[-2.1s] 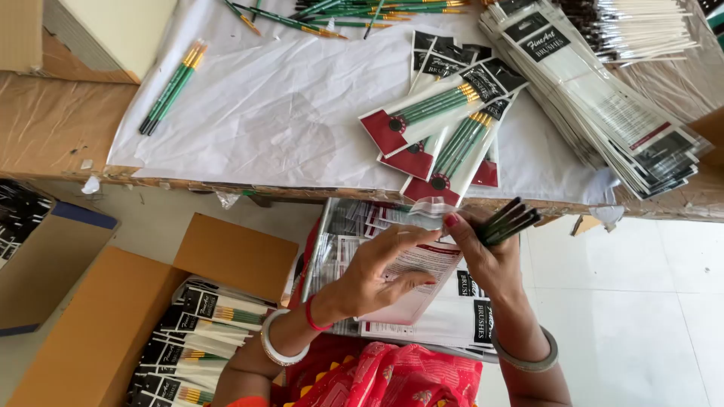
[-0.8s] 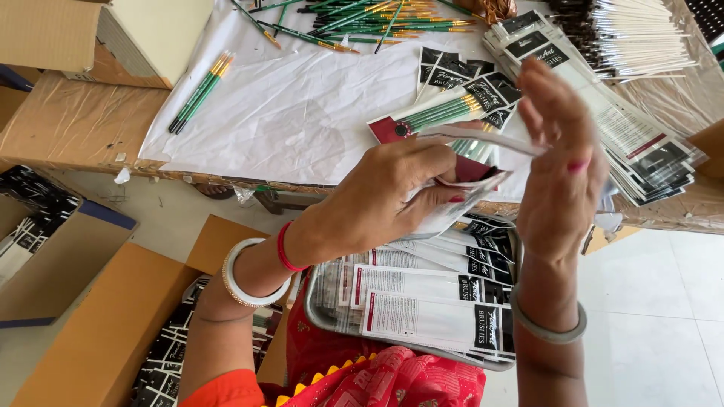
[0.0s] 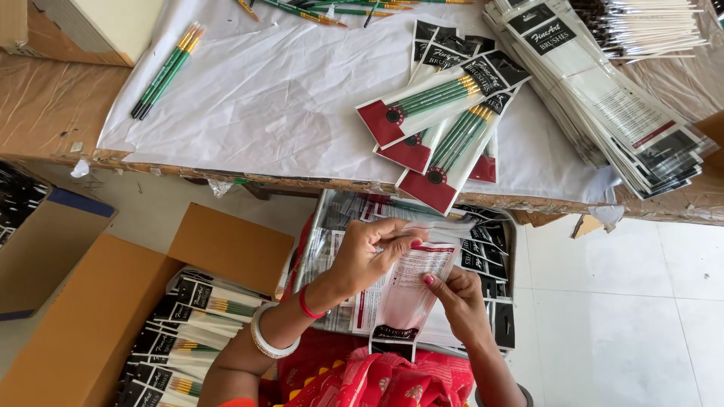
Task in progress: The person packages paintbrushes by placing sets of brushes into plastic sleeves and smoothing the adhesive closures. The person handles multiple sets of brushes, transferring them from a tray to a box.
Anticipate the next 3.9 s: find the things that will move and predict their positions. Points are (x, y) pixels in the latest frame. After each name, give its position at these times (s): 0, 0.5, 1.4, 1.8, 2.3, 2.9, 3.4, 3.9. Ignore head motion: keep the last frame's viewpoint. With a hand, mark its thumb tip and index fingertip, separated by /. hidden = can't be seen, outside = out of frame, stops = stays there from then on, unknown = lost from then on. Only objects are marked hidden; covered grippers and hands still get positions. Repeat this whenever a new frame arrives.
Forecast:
clear printed brush sleeve: (409, 288) (421, 301) (428, 303) (422, 306) (480, 314) (454, 105) stops
clear packet of green brushes: hidden hidden hidden hidden hidden (410, 264) (407, 280) (423, 287)
left hand: (413, 240)/(421, 227) (441, 256)/(450, 241) (420, 263)/(418, 257) (400, 271)/(413, 266) (379, 257)/(379, 266) (359, 277)/(359, 265) (383, 295)/(374, 290) (430, 252)/(438, 241)
right hand: (429, 279)/(423, 276) (445, 252)/(440, 229) (469, 269)/(471, 267) (473, 275)/(463, 273) (463, 324)/(447, 311) (418, 299)/(414, 266) (424, 284)/(414, 262) (404, 304)/(408, 280)

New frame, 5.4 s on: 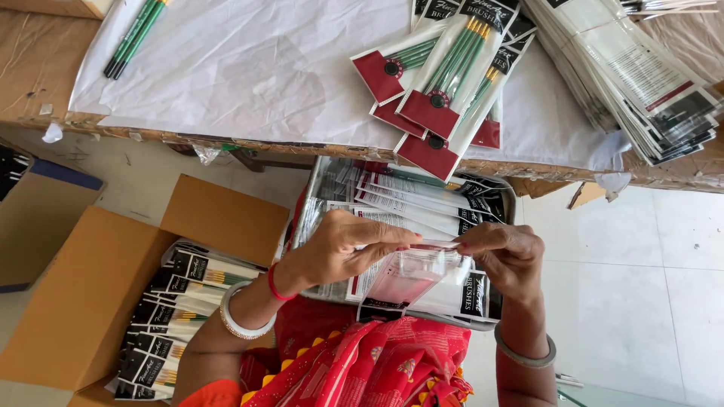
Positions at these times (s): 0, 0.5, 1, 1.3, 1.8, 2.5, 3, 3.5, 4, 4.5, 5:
clear packet of green brushes: (409, 275) (401, 252) (583, 158) (450, 62) stops
clear packet of green brushes: hidden hidden hidden (404, 224) (406, 214) (401, 254) (413, 274) (420, 269) (424, 283) (428, 270) (431, 279)
left hand: (400, 245)/(411, 235) (394, 220)/(392, 206) (355, 226)/(362, 218) (345, 255)/(347, 246) (376, 223)/(381, 223) (415, 230)/(423, 201) (436, 224)/(449, 201) (430, 236)/(443, 215) (448, 242)/(462, 218) (432, 235)/(452, 211) (408, 250)/(424, 247)
right hand: (470, 241)/(467, 242) (456, 224)/(455, 222) (558, 145)/(586, 89) (423, 264)/(419, 239) (421, 235)/(417, 207) (417, 267)/(415, 256) (444, 216)/(442, 184) (592, 225)/(588, 216) (462, 218)/(469, 210) (514, 243)/(509, 222) (491, 247)/(486, 250)

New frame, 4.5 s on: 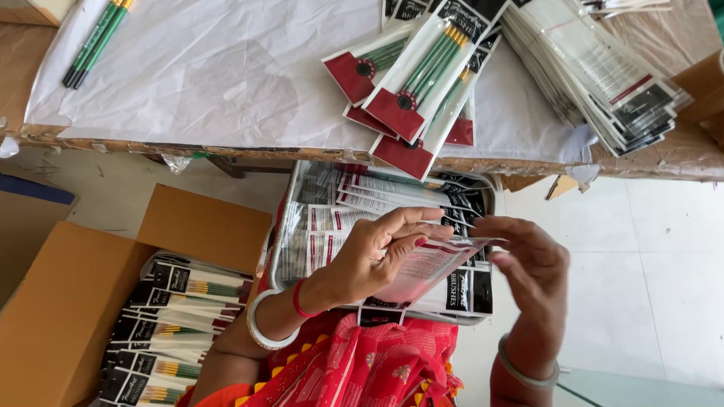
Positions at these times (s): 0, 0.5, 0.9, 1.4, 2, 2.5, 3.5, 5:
clear packet of green brushes: (416, 274) (417, 283) (409, 271) (530, 187) (412, 38) stops
clear packet of green brushes: hidden hidden hidden (394, 224) (398, 270) (397, 258) (406, 264) (445, 74)
left hand: (419, 237)/(438, 212) (396, 252)/(411, 249) (403, 233)/(404, 220) (348, 250)/(353, 243) (374, 297)/(343, 237) (408, 214)/(422, 200) (399, 238)/(398, 227) (356, 170)/(367, 154)
right hand: (500, 241)/(494, 221) (478, 245)/(472, 249) (456, 238)/(450, 233) (475, 211)/(468, 195) (415, 285)/(414, 268) (446, 213)/(454, 204) (465, 234)/(467, 229) (410, 207)/(409, 194)

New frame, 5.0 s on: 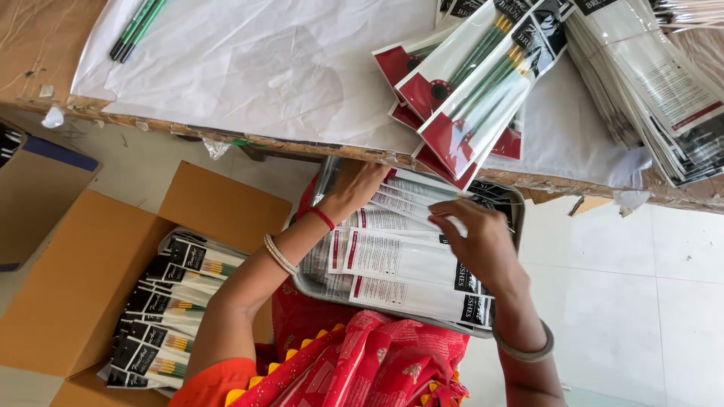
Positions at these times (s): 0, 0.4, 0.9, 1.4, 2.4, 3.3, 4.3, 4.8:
clear packet of green brushes: (436, 194) (422, 184) (393, 234) (417, 257) (441, 294) (450, 298) (449, 286) (485, 72)
left hand: (377, 171)/(391, 156) (365, 179)/(382, 175) (389, 224)/(392, 220) (411, 237)/(421, 193) (463, 241)/(479, 219) (449, 255)/(455, 247) (412, 239)/(424, 247) (380, 184)/(379, 188)
right hand: (436, 219)/(436, 206) (450, 173)/(454, 169) (396, 278)/(405, 257) (427, 269)/(429, 274) (474, 248)/(474, 224) (512, 264)/(509, 260) (450, 296)/(452, 280) (473, 192)/(471, 180)

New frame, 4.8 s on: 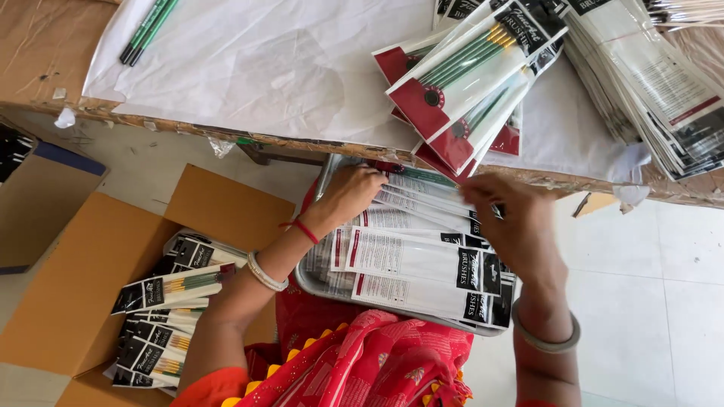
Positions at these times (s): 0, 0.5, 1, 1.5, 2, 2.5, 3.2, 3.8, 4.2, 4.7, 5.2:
clear packet of green brushes: (430, 200) (420, 206) (410, 265) (435, 284) (447, 290) (444, 294) (432, 282) (501, 92) (460, 69) stops
clear packet of green brushes: hidden hidden hidden hidden hidden hidden hidden (437, 208) (435, 206) (397, 228) (425, 266)
left hand: (381, 187)/(380, 190) (397, 213)/(412, 205) (423, 252)/(438, 234) (454, 240)/(460, 236) (453, 264)/(473, 219) (449, 261)/(443, 251) (428, 248)/(426, 239) (365, 224)/(365, 226) (349, 216)/(346, 220) (400, 254)/(394, 219) (417, 232)/(421, 195)
right hand: (469, 191)/(467, 179) (435, 234)/(426, 212) (411, 283)/(429, 241) (484, 246)/(489, 227) (627, 263)/(628, 257) (500, 268)/(502, 266) (492, 261)/(491, 260) (560, 140)/(566, 94) (449, 194)/(456, 192) (408, 275)/(410, 269) (430, 279)/(423, 271)

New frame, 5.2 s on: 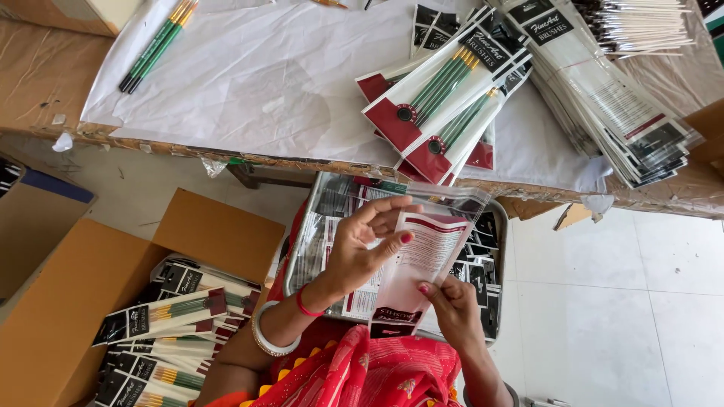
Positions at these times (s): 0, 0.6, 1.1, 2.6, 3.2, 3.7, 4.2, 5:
clear packet of green brushes: (416, 271) (425, 297) (426, 296) (487, 308) (380, 44) stops
clear packet of green brushes: hidden hidden hidden (429, 220) (411, 234) (380, 232) (408, 264) (396, 280)
left hand: (408, 236)/(411, 202) (452, 254)/(465, 232) (434, 266)/(450, 234) (386, 268)/(389, 272) (345, 245)/(344, 247) (378, 255)/(369, 217) (412, 280)/(418, 243) (406, 220)/(420, 210)
right hand: (422, 286)/(414, 279) (468, 252)/(472, 233) (615, 261)/(607, 260) (469, 316)/(457, 304) (426, 236)/(429, 234) (401, 264)/(401, 266) (409, 298)/(405, 296) (400, 306)/(402, 305)

